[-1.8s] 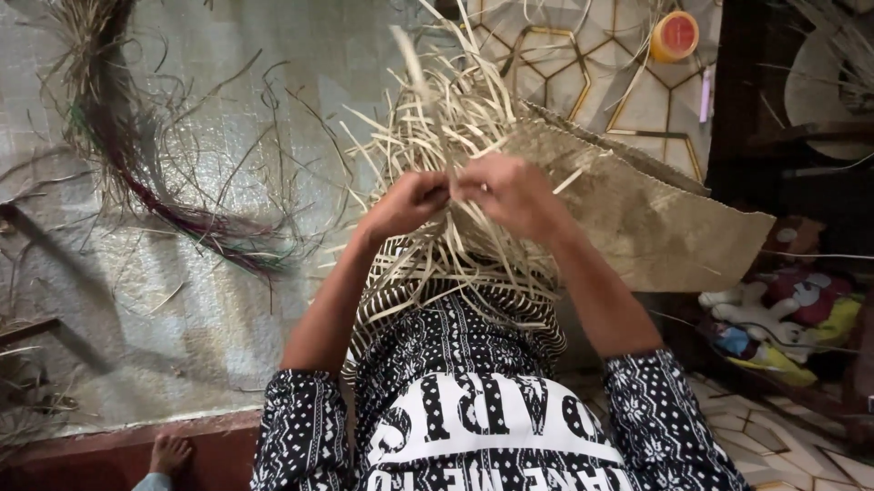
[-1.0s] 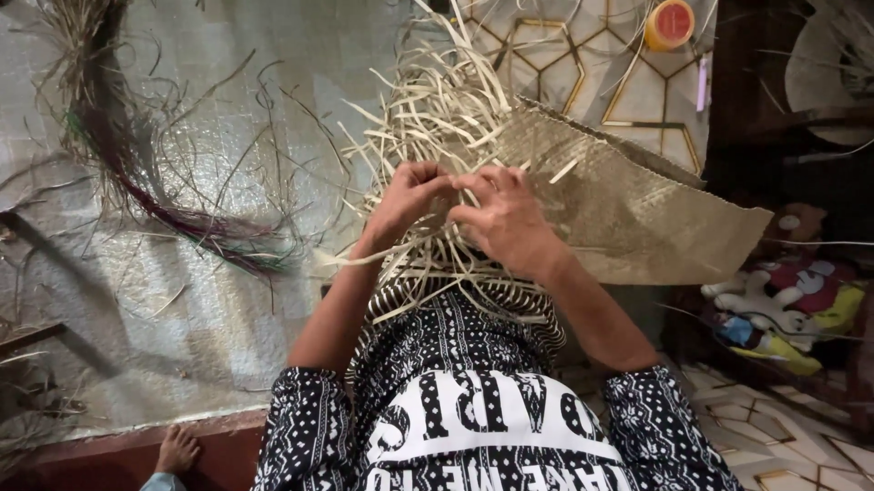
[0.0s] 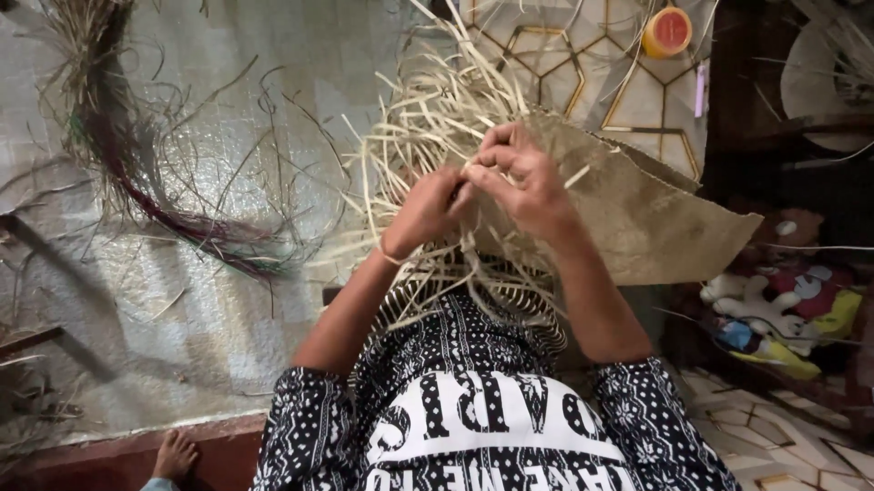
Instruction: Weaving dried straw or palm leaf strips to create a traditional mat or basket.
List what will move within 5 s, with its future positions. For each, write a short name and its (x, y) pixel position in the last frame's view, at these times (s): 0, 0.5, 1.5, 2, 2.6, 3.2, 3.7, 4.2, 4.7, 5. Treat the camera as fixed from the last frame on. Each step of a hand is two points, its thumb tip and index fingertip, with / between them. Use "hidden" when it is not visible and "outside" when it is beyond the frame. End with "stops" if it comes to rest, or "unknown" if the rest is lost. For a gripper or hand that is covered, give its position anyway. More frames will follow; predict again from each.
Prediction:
left hand: (474, 195)/(472, 193) (469, 183)/(474, 185) (488, 186)/(480, 188) (467, 172)/(470, 186) (480, 171)/(475, 183) (492, 183)/(479, 188) (483, 189)/(478, 192) (481, 175)/(482, 183) (481, 179)/(485, 182) (488, 176)/(491, 172)
right hand: (470, 173)/(469, 178) (466, 206)/(476, 193) (479, 161)/(484, 177) (473, 197)/(477, 184) (485, 190)/(508, 175) (484, 168)/(488, 178) (479, 176)/(483, 163) (494, 182)/(508, 189) (491, 193)/(493, 187) (487, 156)/(489, 162)

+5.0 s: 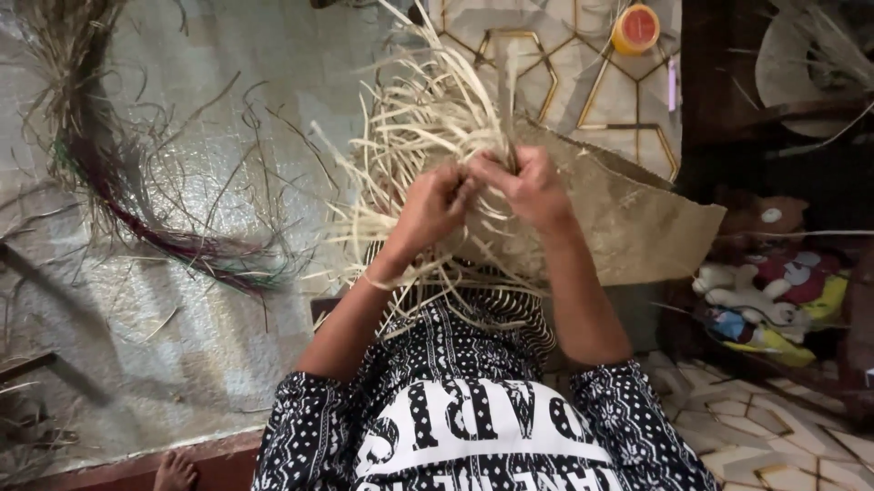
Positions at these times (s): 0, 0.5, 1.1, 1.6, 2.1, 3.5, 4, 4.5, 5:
left hand: (475, 185)/(478, 181) (477, 202)/(472, 202) (476, 181)/(474, 193) (479, 179)/(475, 183) (478, 168)/(481, 167) (475, 172)/(483, 161) (474, 171)/(481, 157) (484, 176)/(488, 175) (486, 154)/(475, 169)
right hand: (472, 166)/(475, 172) (471, 180)/(478, 167) (488, 194)/(510, 189) (459, 172)/(476, 164) (465, 168)/(471, 165) (494, 181)/(496, 178) (498, 176)/(501, 173) (492, 189)/(498, 181) (550, 264)/(545, 258)

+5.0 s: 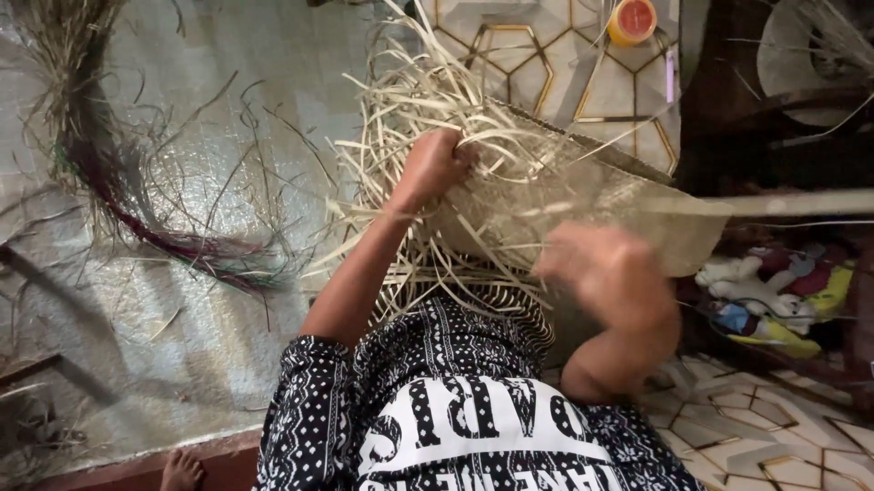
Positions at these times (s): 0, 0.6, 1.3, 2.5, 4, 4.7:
partly woven straw bag with loose strips: (530, 190) (531, 189) (525, 190) (529, 193) (526, 204) (524, 212)
left hand: (479, 150)/(468, 166) (469, 163)/(459, 165) (471, 172)/(464, 168) (262, 16)/(268, 20) (468, 185)/(471, 168) (468, 167)/(458, 165)
right hand: (543, 259)/(538, 254) (412, 201)/(415, 177) (616, 226)/(658, 212) (480, 226)/(479, 186) (487, 170)/(483, 166) (607, 201)/(601, 191)

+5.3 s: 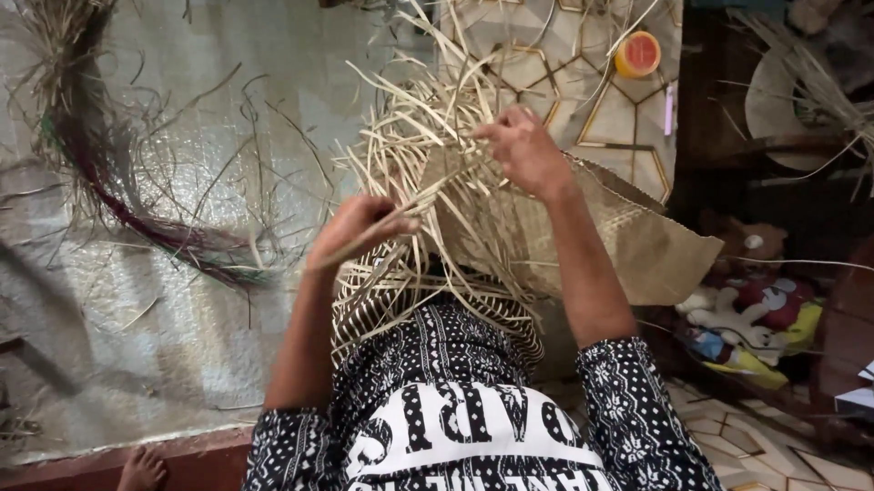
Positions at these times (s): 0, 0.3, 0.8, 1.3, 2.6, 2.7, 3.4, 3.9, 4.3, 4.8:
left hand: (414, 225)/(398, 231) (392, 236)/(435, 233) (487, 169)/(474, 182) (485, 168)/(470, 179) (452, 188)/(445, 203) (448, 188)/(441, 201) (434, 202)/(441, 200) (446, 206)/(449, 208) (450, 196)/(451, 205) (448, 199)/(454, 196)
right hand: (494, 149)/(473, 138) (502, 142)/(532, 99) (502, 150)/(507, 140) (487, 150)/(503, 127) (499, 134)/(502, 141) (501, 134)/(503, 141) (434, 181)/(435, 175) (456, 214)/(451, 212) (455, 211)/(459, 211) (451, 174)/(470, 170)

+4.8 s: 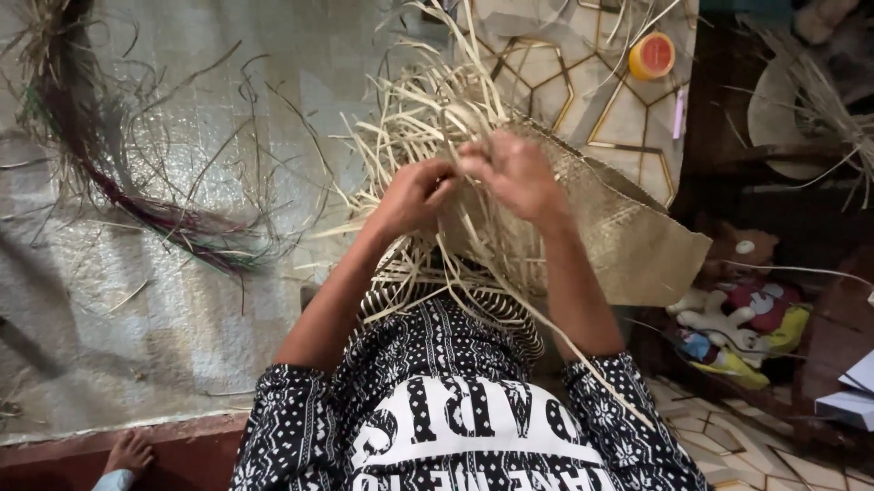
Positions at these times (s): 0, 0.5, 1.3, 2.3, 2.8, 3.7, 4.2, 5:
left hand: (453, 190)/(459, 187) (455, 193)/(461, 188) (464, 190)/(463, 182) (474, 179)/(473, 188) (473, 186)/(474, 182) (480, 173)/(480, 185) (482, 177)/(478, 186) (486, 178)/(482, 188)
right hand: (460, 165)/(478, 162) (458, 194)/(464, 183) (472, 164)/(477, 169) (486, 196)/(500, 192) (481, 178)/(494, 176) (487, 196)/(502, 191) (484, 207)/(504, 209) (501, 188)/(493, 186)

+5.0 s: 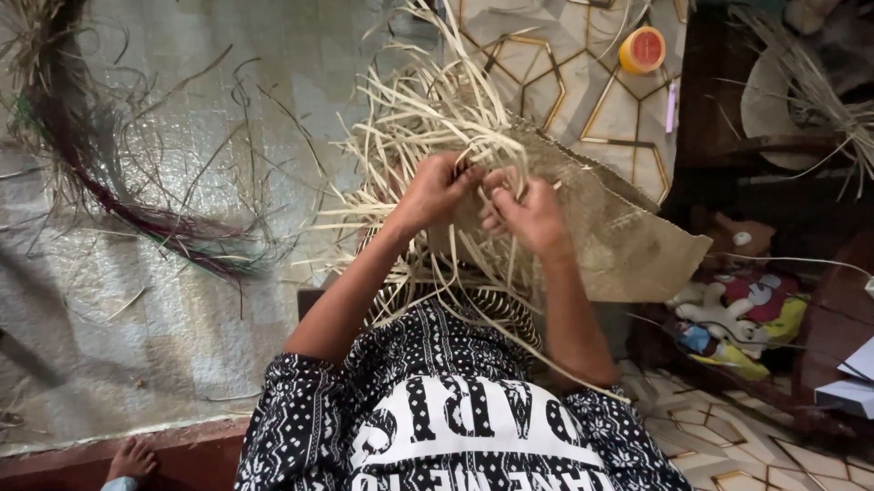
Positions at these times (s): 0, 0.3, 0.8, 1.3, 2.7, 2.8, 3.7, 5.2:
left hand: (480, 178)/(476, 188) (481, 183)/(475, 189) (475, 178)/(474, 185) (474, 189)/(466, 193) (486, 183)/(483, 187) (487, 181)/(481, 186) (479, 147)/(480, 149) (476, 146)/(479, 139)
right hand: (495, 188)/(488, 185) (486, 196)/(493, 192) (481, 168)/(501, 159) (479, 168)/(481, 165) (489, 158)/(493, 168) (490, 162)/(494, 172) (486, 149)/(483, 140) (464, 215)/(488, 170)

